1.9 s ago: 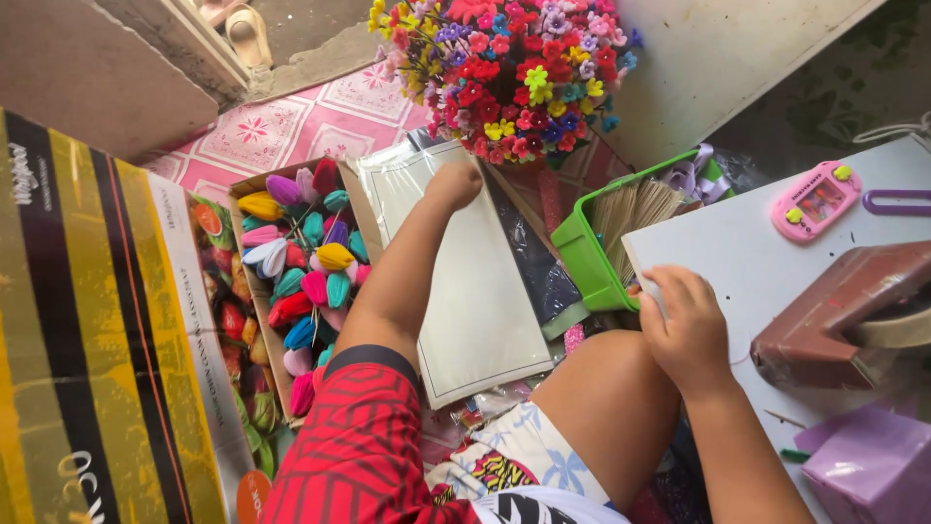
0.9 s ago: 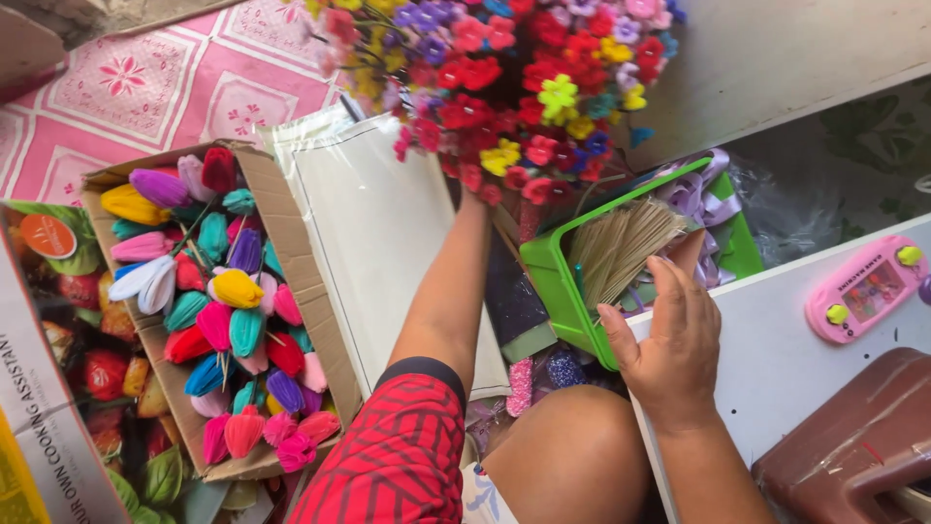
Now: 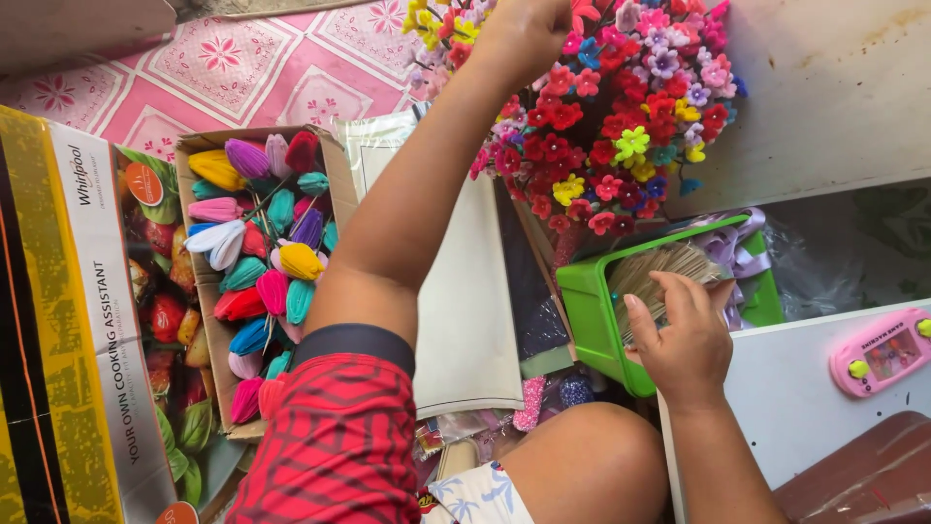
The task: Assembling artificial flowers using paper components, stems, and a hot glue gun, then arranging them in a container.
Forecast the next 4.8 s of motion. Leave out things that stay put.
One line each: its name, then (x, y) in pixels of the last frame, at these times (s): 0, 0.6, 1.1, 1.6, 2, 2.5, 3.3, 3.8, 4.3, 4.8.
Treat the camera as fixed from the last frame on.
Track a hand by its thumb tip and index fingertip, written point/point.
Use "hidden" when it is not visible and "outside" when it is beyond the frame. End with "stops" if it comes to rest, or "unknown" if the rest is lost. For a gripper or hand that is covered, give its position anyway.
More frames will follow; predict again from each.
purple flower sprig with light green stem: hidden hidden (740, 120) outside outside outside outside (861, 486) (835, 397) (778, 355)
purple flower sprig with dark green stem: hidden hidden (820, 118) outside outside outside outside (914, 497) (882, 408) (811, 356)
coral flower sprig: hidden hidden (696, 143) (715, 175) (730, 200) stops
right hand: (635, 300)/(658, 277) (638, 164)/(652, 125) (727, 132)/(700, 130) (926, 290)/(868, 265) (901, 489)/(844, 470) outside outside outside/(782, 521) (806, 457)/(776, 446) (755, 408)/(736, 394)

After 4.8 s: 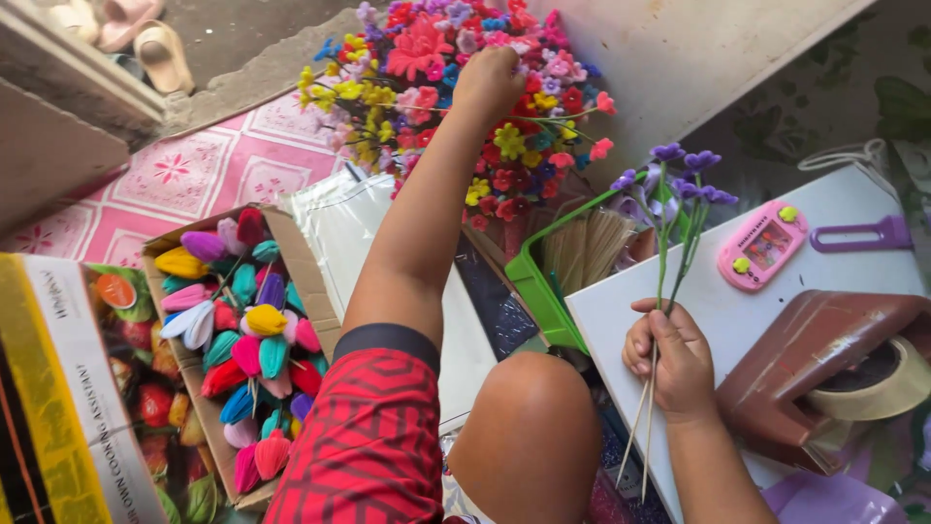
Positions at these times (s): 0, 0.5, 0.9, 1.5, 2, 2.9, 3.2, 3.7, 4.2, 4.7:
purple flower sprig with light green stem: (662, 262) (654, 264) (654, 256) (612, 233) (569, 260) (603, 261) (613, 258) (605, 257) stops
purple flower sprig with dark green stem: (687, 255) (680, 258) (679, 253) (635, 230) (594, 259) (626, 258) (638, 257) (629, 255) stops
left hand: (514, 74)/(511, 67) (472, 103)/(474, 74) (459, 105)/(463, 82) (419, 210)/(423, 213) (406, 161)/(390, 145) (410, 43)/(410, 25) (490, 36)/(491, 29) (516, 64)/(504, 39) (480, 19)/(489, 21) (496, 88)/(492, 83)
right hand: (658, 314)/(639, 307) (649, 326)/(632, 315) (650, 319)/(632, 309) (619, 298)/(596, 287) (591, 317)/(569, 305) (609, 321)/(586, 309) (615, 322)/(592, 311) (609, 323)/(585, 312) stops

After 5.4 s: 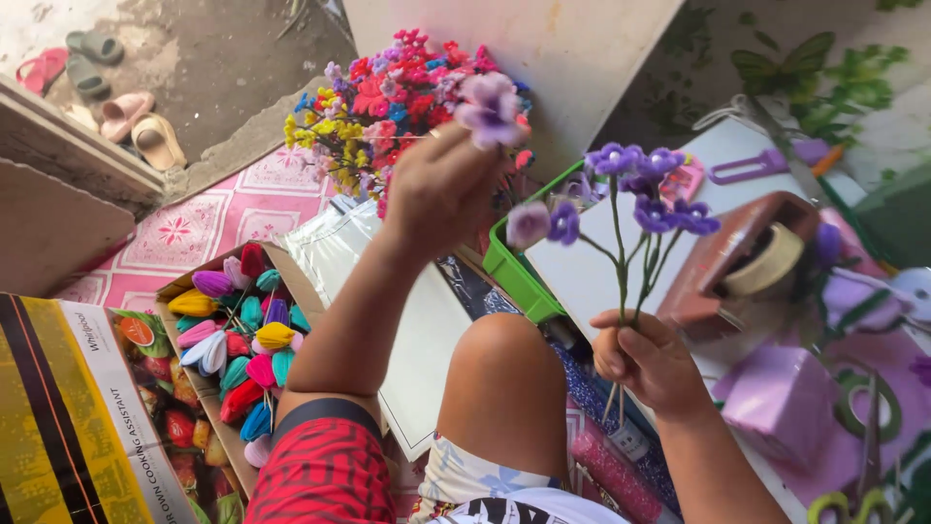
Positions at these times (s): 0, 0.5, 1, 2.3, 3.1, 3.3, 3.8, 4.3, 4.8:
lilac pot with rose and tulip: (778, 400) (778, 400) (778, 400) (778, 400) (778, 400) (778, 400) (751, 362) (793, 388) (782, 399)
purple flower sprig with light green stem: (621, 269) (929, 413) (861, 419) (861, 419) hidden hidden hidden hidden hidden
purple flower sprig with dark green stem: (647, 269) outside (896, 472) (896, 472) hidden hidden hidden hidden hidden
pale lilac flower sprig: (495, 160) (805, 328) (771, 307) (759, 321) (910, 361) outside outside outside outside
left hand: (510, 161)/(516, 144) (784, 347)/(825, 330) (768, 321)/(788, 315) (771, 349)/(772, 361) (928, 409)/(925, 399) (837, 381)/(794, 303) (760, 353)/(732, 287) (753, 408)/(798, 350) (746, 414)/(791, 359)
right hand: (627, 332)/(597, 320) (883, 465)/(863, 434) (740, 448)/(728, 419) (749, 477)/(716, 468) (825, 416)/(834, 402) (833, 410)/(831, 408) (875, 433)/(879, 425) outside (914, 429)/(899, 451)

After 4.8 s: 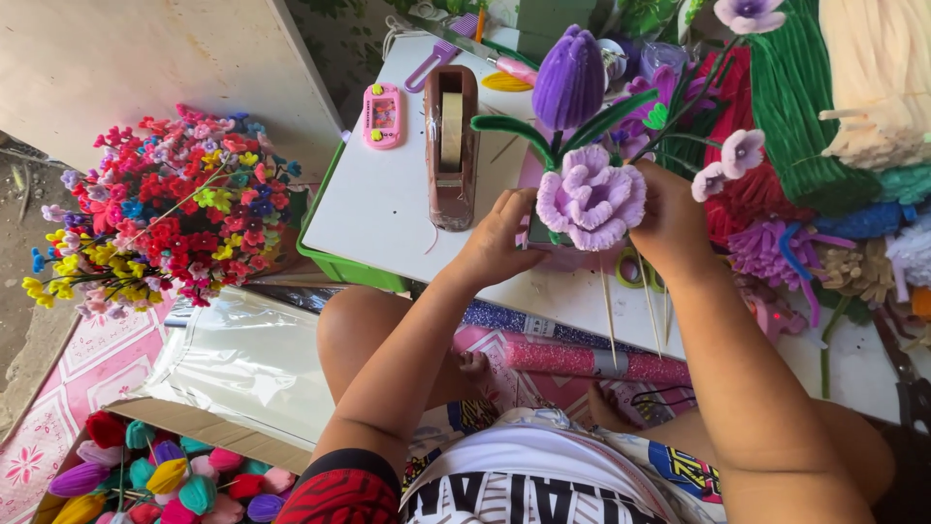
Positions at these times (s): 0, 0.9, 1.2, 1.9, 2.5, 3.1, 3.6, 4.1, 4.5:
pale lilac flower sprig: (684, 114) (719, 163) (703, 164) (701, 176) (740, 176) (726, 163) (705, 166) (697, 174) (686, 179)
right hand: (610, 183)/(615, 204) (615, 219)/(622, 240) (606, 218)/(611, 230) (593, 222)/(593, 213) (660, 217)/(660, 207) (658, 203)/(663, 198) (627, 220)/(631, 218) (605, 240)/(615, 208) (596, 245)/(609, 217)

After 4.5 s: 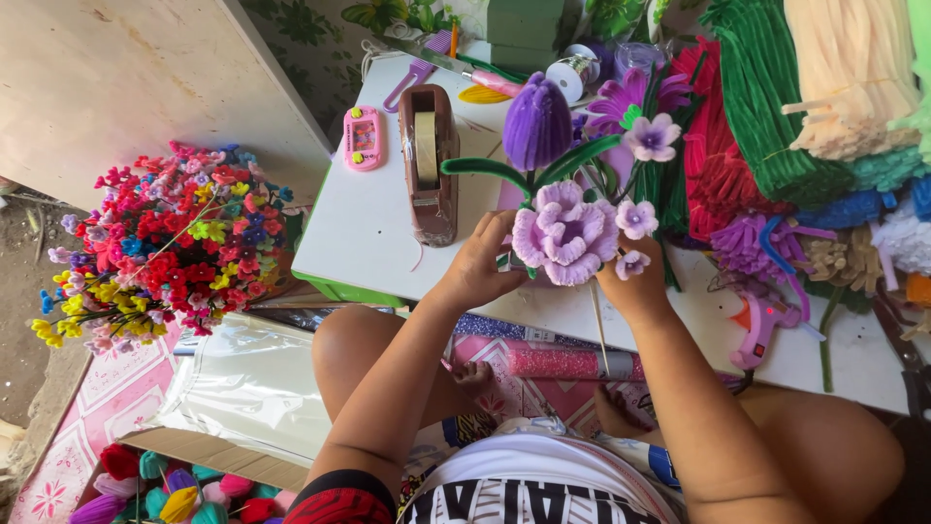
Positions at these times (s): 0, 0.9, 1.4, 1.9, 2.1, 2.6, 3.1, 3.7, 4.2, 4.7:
lilac pot with rose and tulip: (541, 250) (542, 253) (536, 247) (517, 227) (528, 223) (566, 220) (563, 232) (560, 243) stops
purple flower sprig with light green stem: hidden hidden hidden hidden hidden (697, 212) (603, 202) (549, 137) stops
pale lilac flower sprig: (634, 189) (633, 208) (634, 174) (648, 97) stops
left hand: (529, 273)/(524, 216) (531, 274)/(524, 217) (527, 263)/(517, 208) (510, 251)/(485, 191) (524, 243)/(499, 181) (554, 236)/(536, 171) (555, 219)/(527, 185) (559, 159)/(559, 169) (556, 154)/(558, 161) (567, 159)/(564, 167)
right hand: (578, 251)/(587, 221) (561, 250)/(578, 228) (589, 232)/(608, 209) (582, 239)/(590, 243) (603, 240)/(608, 236) (651, 264)/(650, 262) (589, 263)/(585, 262) (568, 243)/(558, 242) (571, 241)/(557, 238) (572, 236)/(556, 232)

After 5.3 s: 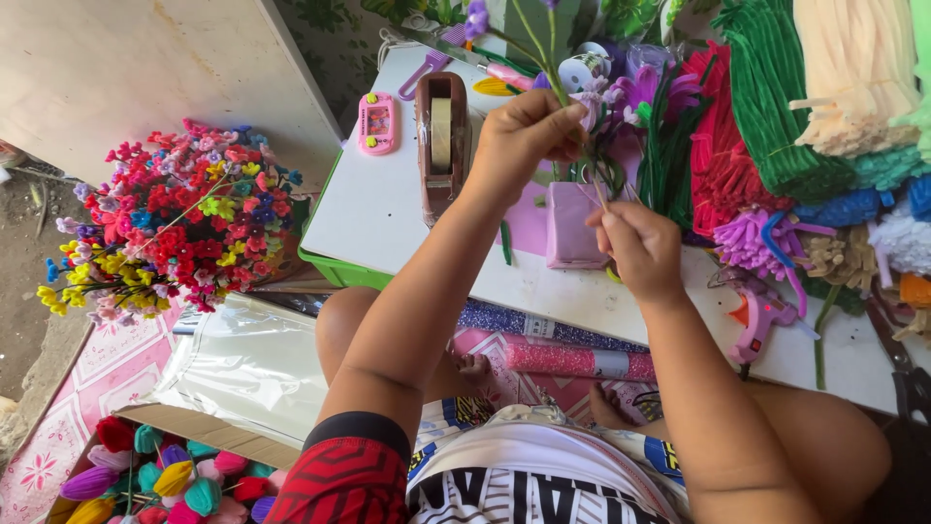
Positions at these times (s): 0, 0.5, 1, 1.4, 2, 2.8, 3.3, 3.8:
purple flower sprig with light green stem: (557, 90) (617, 160) (633, 161) (662, 153) (655, 151) (622, 200) (618, 198) (606, 200)
left hand: (580, 113)/(570, 132) (607, 190)/(603, 180) (569, 211)/(540, 200) (576, 213)/(551, 203) (564, 229)/(547, 176) (561, 237)/(547, 184) stops
right hand: (610, 223)/(591, 227) (607, 177)/(610, 165) (612, 184)/(608, 180) (630, 193)/(624, 189) (605, 180)/(604, 181) (589, 209)/(587, 220) (593, 204)/(595, 208) (586, 209)/(588, 215)

